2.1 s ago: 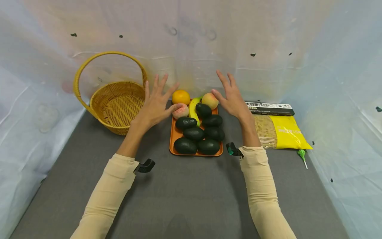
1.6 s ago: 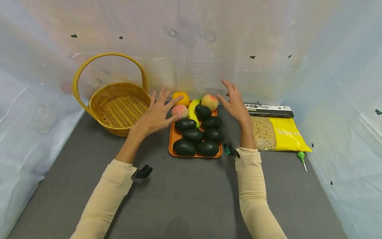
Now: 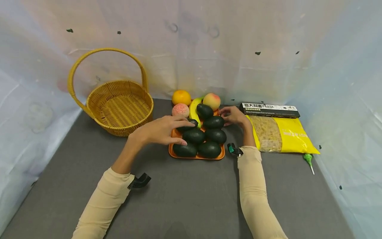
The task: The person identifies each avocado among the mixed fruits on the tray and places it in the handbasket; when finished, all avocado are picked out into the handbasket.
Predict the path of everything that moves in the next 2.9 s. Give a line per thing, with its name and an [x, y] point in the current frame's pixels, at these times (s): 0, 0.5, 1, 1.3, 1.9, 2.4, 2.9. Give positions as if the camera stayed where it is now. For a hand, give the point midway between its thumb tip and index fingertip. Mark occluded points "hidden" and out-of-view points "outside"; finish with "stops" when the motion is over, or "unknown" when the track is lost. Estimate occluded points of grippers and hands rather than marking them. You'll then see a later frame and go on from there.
dark green avocado: [185, 149] [185, 149] [187, 148] [185, 149] [184, 145] [174, 126] [149, 97]
left hand: [188, 137] [188, 150] [185, 151] [183, 151] [182, 148] [170, 128] [144, 98]

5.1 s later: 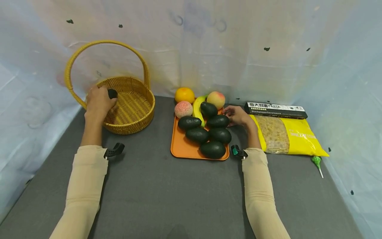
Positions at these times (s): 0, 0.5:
left hand: [109, 94] [138, 124]

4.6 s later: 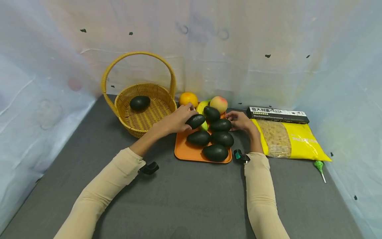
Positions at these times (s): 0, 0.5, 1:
dark green avocado: [195, 121] [191, 114] [167, 100]
left hand: [193, 123] [190, 115] [166, 102]

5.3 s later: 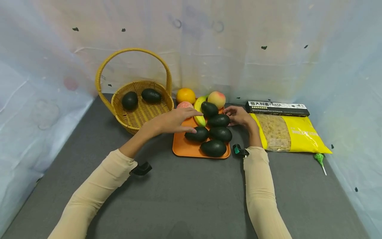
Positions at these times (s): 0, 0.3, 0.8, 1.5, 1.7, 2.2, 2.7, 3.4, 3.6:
dark green avocado: [197, 134] [197, 134] [198, 134] [197, 135] [198, 134] [198, 132] [198, 132] [183, 108] [177, 101]
left hand: [197, 124] [196, 132] [196, 136] [197, 137] [196, 135] [196, 133] [195, 131] [180, 108] [174, 102]

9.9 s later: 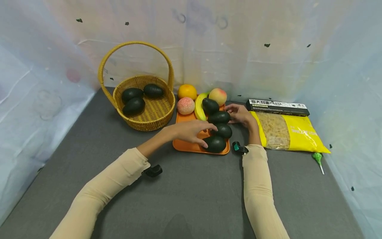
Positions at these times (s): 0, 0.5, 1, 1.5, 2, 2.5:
dark green avocado: [214, 143] [214, 144] [213, 143] [208, 133] [190, 109] [163, 92]
left hand: [210, 140] [211, 144] [211, 144] [205, 133] [185, 108] [157, 92]

